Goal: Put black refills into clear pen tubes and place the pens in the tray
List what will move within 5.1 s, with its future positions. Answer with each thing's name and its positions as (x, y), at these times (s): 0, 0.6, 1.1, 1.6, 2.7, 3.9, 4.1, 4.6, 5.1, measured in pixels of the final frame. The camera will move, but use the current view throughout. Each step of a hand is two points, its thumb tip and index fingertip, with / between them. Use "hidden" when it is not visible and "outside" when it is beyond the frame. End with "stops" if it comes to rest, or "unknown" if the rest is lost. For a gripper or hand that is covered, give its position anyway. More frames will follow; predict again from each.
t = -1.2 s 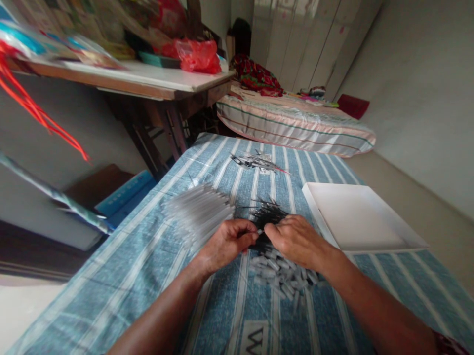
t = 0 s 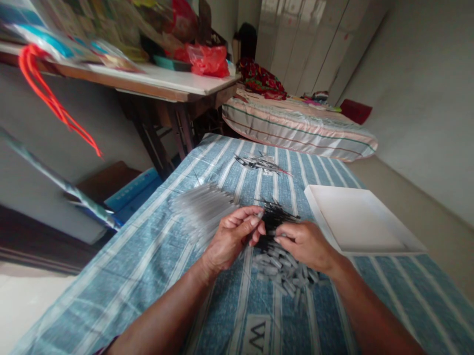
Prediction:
clear pen tube: (250, 225) (251, 226) (251, 225) (255, 235) (255, 233) (259, 240) stops
black pen refill: hidden (264, 244) (264, 237) (273, 228) (267, 227) (274, 233) (274, 233) (273, 236) hidden
left hand: (259, 220)/(262, 214) (260, 221)/(263, 215) (260, 221)/(262, 216) (268, 229)/(271, 226) (268, 229)/(269, 226) (273, 237)/(275, 233) (274, 238)/(275, 234) (274, 242)/(275, 241) (272, 243)/(272, 247)
right hand: (279, 238)/(277, 241) (272, 253)/(270, 257) (265, 246)/(261, 246) (286, 226)/(281, 222) (287, 256)/(280, 260) (280, 238)/(280, 234) (279, 238)/(279, 234) (277, 240)/(276, 238) (274, 241)/(272, 242)

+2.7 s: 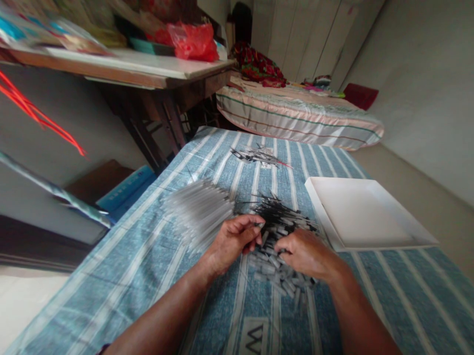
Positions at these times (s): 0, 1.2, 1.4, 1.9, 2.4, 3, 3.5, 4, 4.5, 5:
clear pen tube: (250, 233) (253, 241) (253, 242) (253, 244) (252, 244) (253, 244) (252, 244) (252, 244) (253, 242) (254, 240)
black pen refill: (262, 226) (271, 232) (270, 233) (269, 236) hidden hidden hidden hidden hidden hidden
left hand: (264, 229)/(265, 224) (268, 237)/(272, 232) (269, 239)/(271, 234) (270, 242)/(272, 241) (268, 243)/(269, 247) (269, 244)/(267, 247) (268, 245)/(268, 248) (268, 245)/(268, 247) (267, 244)/(266, 247) (266, 242)/(275, 243)
right hand: (285, 255)/(278, 260) (276, 238)/(277, 234) (276, 238)/(275, 234) (274, 240)/(272, 238) (271, 240)/(268, 241) (272, 238)/(272, 240) (269, 238)/(274, 247) (270, 236)/(276, 247) (269, 233)/(282, 250) (270, 230)/(277, 243)

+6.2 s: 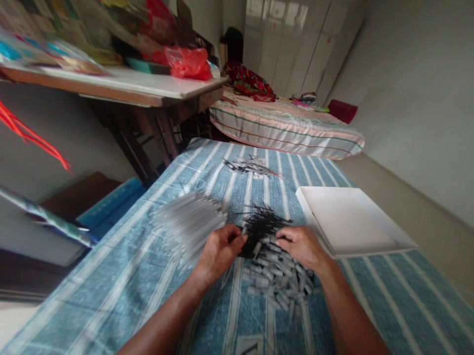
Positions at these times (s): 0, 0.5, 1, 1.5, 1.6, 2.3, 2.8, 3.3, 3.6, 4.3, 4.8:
clear pen tube: (233, 243) (237, 243) (248, 248) (249, 252) (249, 251) (223, 234) (225, 236) (225, 238) (228, 237) (322, 210) (323, 228)
translucent pen cap: hidden hidden hidden hidden hidden (253, 259) (248, 256) (239, 253) (239, 252) hidden hidden
left hand: (246, 236)/(243, 245) (253, 242)/(247, 245) (258, 251)/(257, 258) (258, 256)/(259, 264) (258, 254)/(259, 259) (225, 222)/(222, 219) (223, 224)/(218, 220) (222, 224)/(220, 219) (225, 225)/(222, 220) (248, 233)/(247, 233) (247, 240)/(245, 246)
right hand: (278, 240)/(276, 242) (276, 240)/(275, 243) (275, 246)/(273, 247) (273, 247)/(271, 251) (274, 246)/(273, 249) (254, 259)/(255, 260) (247, 261)/(244, 256) (244, 262)/(242, 264) (243, 259)/(241, 263) (324, 220)/(324, 222) (331, 234)/(329, 238)

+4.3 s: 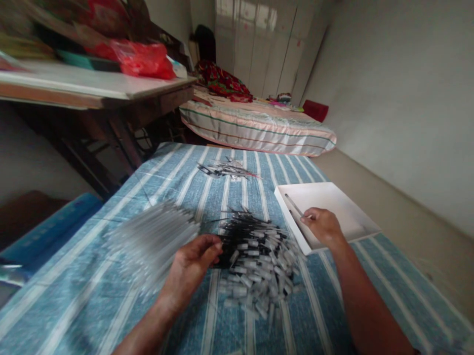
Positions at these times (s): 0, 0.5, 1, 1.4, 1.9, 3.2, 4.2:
clear pen tube: (298, 210) (301, 227) (303, 231) (294, 229) stops
clear pen tube: hidden hidden hidden hidden hidden (193, 249) (214, 258)
left hand: (222, 246)/(222, 245) (223, 253)/(222, 259) (220, 258)/(220, 265) (216, 262)/(219, 266) (201, 255)/(202, 259) (204, 258)/(205, 260) (223, 259)/(221, 263)
right hand: (301, 219)/(301, 221) (310, 232)/(308, 236) (309, 233)/(313, 239) (271, 239)/(270, 244) (226, 270)/(230, 274) (239, 241)/(239, 244) (247, 237)/(241, 238)

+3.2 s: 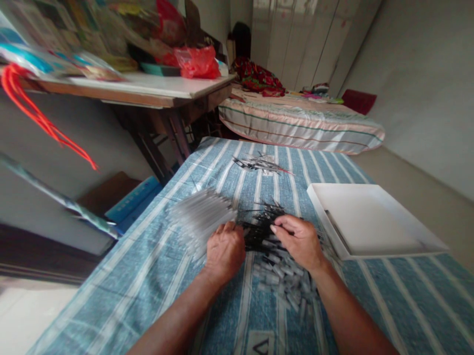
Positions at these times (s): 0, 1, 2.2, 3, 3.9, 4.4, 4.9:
clear pen tube: (231, 229) (250, 239) (241, 232) (246, 233) (250, 236) (249, 237) (252, 244)
black pen refill: hidden hidden hidden (265, 245) (262, 247) (265, 243) (272, 229)
left hand: (240, 238)/(240, 240) (258, 241)/(256, 245) (254, 226)/(253, 211) (257, 230)/(260, 217) (260, 234)/(262, 222) (260, 234)/(262, 223) (264, 240)/(267, 228)
right hand: (274, 228)/(274, 231) (280, 226)/(274, 226) (268, 250)/(266, 251) (268, 246)/(265, 245) (268, 258)/(265, 261) (267, 248)/(263, 250) (278, 229)/(275, 226)

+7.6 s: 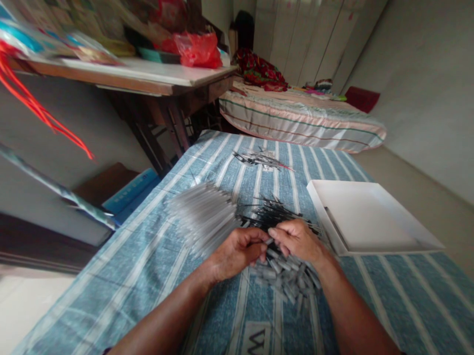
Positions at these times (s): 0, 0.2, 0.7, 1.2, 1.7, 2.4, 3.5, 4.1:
clear pen tube: (253, 247) (254, 246) (253, 247) (254, 246) (254, 245) (254, 243) (242, 221) (246, 221)
left hand: (270, 248)/(273, 251) (269, 247)/(272, 251) (269, 248)/(273, 252) (268, 250)/(271, 252) (267, 248)/(269, 249) (263, 248)/(262, 252) (246, 213)/(242, 216) (250, 217)/(249, 220)
right hand: (270, 234)/(280, 249) (268, 236)/(275, 246) (268, 235)/(276, 247) (269, 236)/(277, 247) (268, 232)/(281, 246) (272, 229)/(283, 245) (266, 249)/(270, 250) (259, 247)/(264, 251)

